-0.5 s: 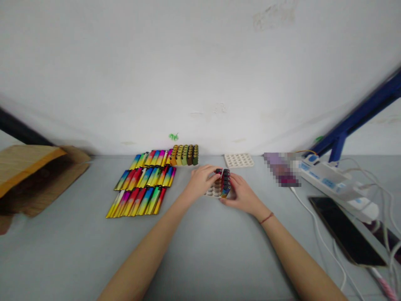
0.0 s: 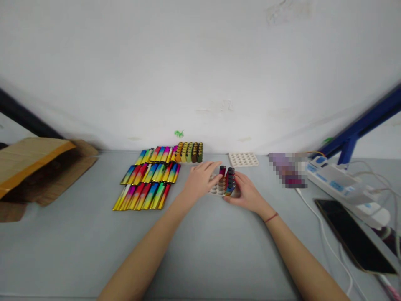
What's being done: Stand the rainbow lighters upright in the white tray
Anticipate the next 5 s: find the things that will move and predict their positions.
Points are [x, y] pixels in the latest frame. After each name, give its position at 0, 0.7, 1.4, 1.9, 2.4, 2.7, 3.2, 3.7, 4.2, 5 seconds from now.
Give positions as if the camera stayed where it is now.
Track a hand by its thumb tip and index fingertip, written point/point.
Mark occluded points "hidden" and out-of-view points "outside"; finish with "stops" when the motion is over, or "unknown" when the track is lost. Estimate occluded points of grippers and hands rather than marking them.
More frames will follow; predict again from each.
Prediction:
blue and gold lighter: [172, 172] [174, 169] [190, 166] [195, 174] [193, 179] [191, 178] [194, 179] [206, 172] [219, 179] [221, 178]
left hand: [219, 175]/[221, 164] [176, 171]/[174, 169] [189, 160]/[189, 166] [191, 164]/[201, 171] [192, 167]/[196, 183] [190, 169]/[195, 180] [193, 171]/[196, 182] [208, 173]/[210, 170] [218, 181]/[223, 175] [216, 181]/[223, 174]

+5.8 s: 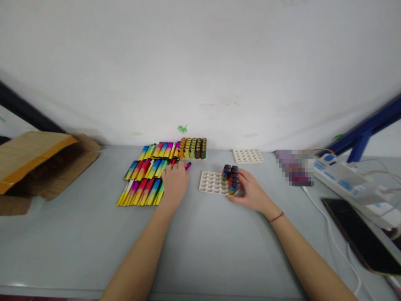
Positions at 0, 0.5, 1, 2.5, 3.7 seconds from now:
magenta and gold lighter: [187, 166] [192, 162] [191, 171] [200, 169] [225, 177]
white slotted tray: [217, 183] [217, 184] [218, 183] [218, 184] [223, 190]
left hand: [186, 170]/[184, 167] [191, 161]/[196, 163] [187, 158]/[192, 176] [200, 161]/[202, 163] [227, 181]/[232, 175]

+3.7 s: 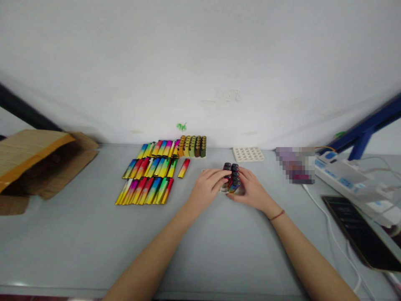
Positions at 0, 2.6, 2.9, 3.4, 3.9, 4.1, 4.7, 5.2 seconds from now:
red and gold lighter: [184, 168] [194, 171] [195, 171] [192, 169] [216, 171] [222, 176] [225, 178] [221, 173]
white slotted tray: [222, 188] [217, 181] [217, 181] [217, 181] [219, 185] [220, 186] [218, 184] [218, 181]
left hand: [226, 179]/[232, 174] [192, 163]/[196, 175] [190, 161]/[197, 176] [187, 158]/[196, 172] [218, 172]/[220, 168] [222, 178]/[225, 173] [225, 184]/[226, 177] [178, 168]/[174, 171]

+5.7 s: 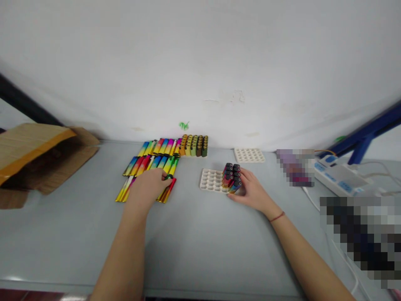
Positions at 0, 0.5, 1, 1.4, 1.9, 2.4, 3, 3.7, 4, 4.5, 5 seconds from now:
green and gold lighter: [166, 178] [184, 170] [187, 164] [187, 167] [187, 168] [187, 167] [219, 175] [224, 177] stops
red and gold lighter: [169, 191] [169, 191] [169, 191] [169, 191] [169, 191] [169, 191] [169, 191] [169, 191] [169, 191] [169, 191] [175, 182]
white slotted tray: [218, 181] [217, 179] [217, 175] [216, 175] [217, 175] [217, 175] [216, 178] [214, 169] [214, 168] [217, 175] [217, 175]
left hand: [170, 179]/[166, 180] [183, 160]/[187, 161] [186, 154]/[190, 168] [186, 161]/[189, 171] [186, 160]/[190, 172] [182, 158]/[191, 169] [218, 173]/[221, 170] [226, 179]/[228, 173] [225, 180]/[225, 173] [200, 173]/[202, 174] [176, 183]/[177, 183]
right hand: [229, 194]/[230, 173] [228, 191]/[229, 172] [227, 186]/[228, 169] stops

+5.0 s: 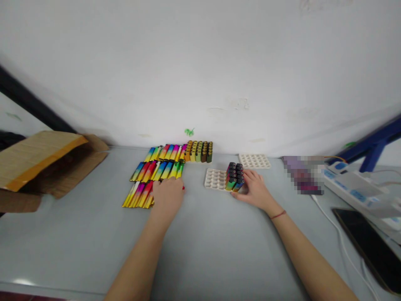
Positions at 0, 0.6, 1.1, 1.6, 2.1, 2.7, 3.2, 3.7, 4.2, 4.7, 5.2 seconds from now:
red and gold lighter: [181, 188] [202, 180] [204, 178] [201, 181] [197, 179] [202, 177] [217, 172] [221, 173] [223, 172] stops
silver and gold lighter: [169, 196] [169, 196] [169, 196] [169, 196] [169, 196] [169, 196] [169, 196] [169, 196] [169, 196] [174, 191] [177, 188]
left hand: [182, 188]/[182, 188] [209, 176]/[204, 171] [204, 166]/[210, 176] [199, 172]/[204, 185] [195, 172]/[200, 182] [201, 168]/[206, 175] [215, 172]/[217, 167] [219, 172]/[220, 162] [220, 171]/[226, 166] [187, 165]/[187, 164] [181, 190]/[174, 192]

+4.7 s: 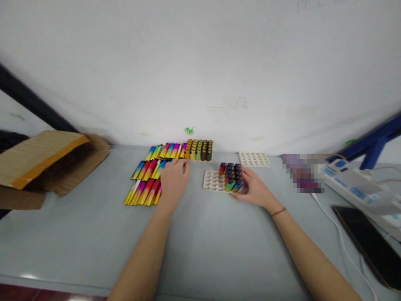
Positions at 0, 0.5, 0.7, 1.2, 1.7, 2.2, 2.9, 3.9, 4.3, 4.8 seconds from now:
silver and gold lighter: [175, 189] [177, 186] [187, 181] [196, 171] [197, 179] [195, 178] [194, 178] [200, 169] [216, 174] [220, 175]
left hand: [187, 163]/[187, 163] [181, 188]/[174, 191] [189, 182]/[185, 185] [199, 164]/[195, 168] [193, 163]/[199, 183] [192, 169]/[196, 186] [188, 168]/[195, 185] [202, 169]/[201, 168] [214, 176]/[217, 171] [219, 177]/[218, 169]

